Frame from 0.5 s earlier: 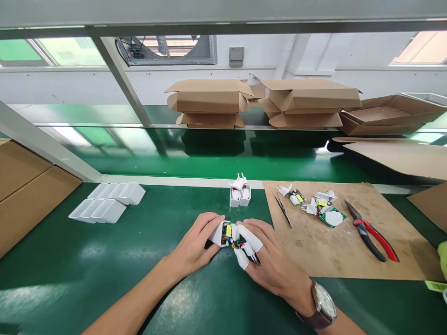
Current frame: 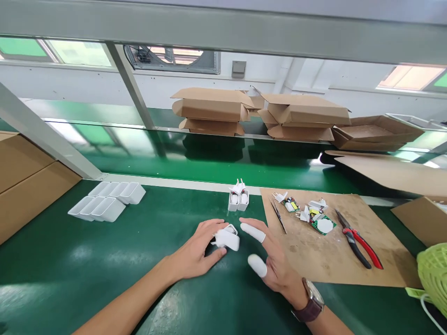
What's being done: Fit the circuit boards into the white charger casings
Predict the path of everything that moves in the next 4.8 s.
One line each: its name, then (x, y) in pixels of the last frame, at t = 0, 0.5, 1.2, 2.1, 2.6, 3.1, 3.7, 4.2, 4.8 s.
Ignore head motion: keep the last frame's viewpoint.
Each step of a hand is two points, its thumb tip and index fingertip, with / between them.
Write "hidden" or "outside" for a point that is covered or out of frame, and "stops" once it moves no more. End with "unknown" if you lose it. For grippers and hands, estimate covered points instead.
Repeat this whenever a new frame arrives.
white charger casing: (227, 239) (217, 235) (222, 240) (220, 237) (226, 240) (212, 225) (226, 200) stops
circuit board with white plug cap: (225, 233) (213, 224) (220, 228) (222, 223) (218, 220) (214, 217) (227, 190) stops
white charger casing: (136, 193) (136, 193) (136, 193) (136, 193) (136, 193) (136, 193) (136, 193) (134, 193) (207, 224)
left hand: (221, 249)/(228, 226) (222, 239)/(211, 204) (230, 268)/(216, 215) (225, 251)/(214, 213) (227, 249)/(219, 218) (212, 229)/(208, 203) (224, 210)/(217, 187) (136, 192)/(133, 194) (214, 231)/(207, 231)
right hand: (244, 252)/(239, 228) (229, 239)/(217, 231) (236, 242)/(223, 239) (230, 239)/(224, 230) (232, 232)/(221, 231) (237, 232)/(229, 221) (248, 215)/(247, 198) (238, 234)/(226, 224) (291, 210)/(288, 205)

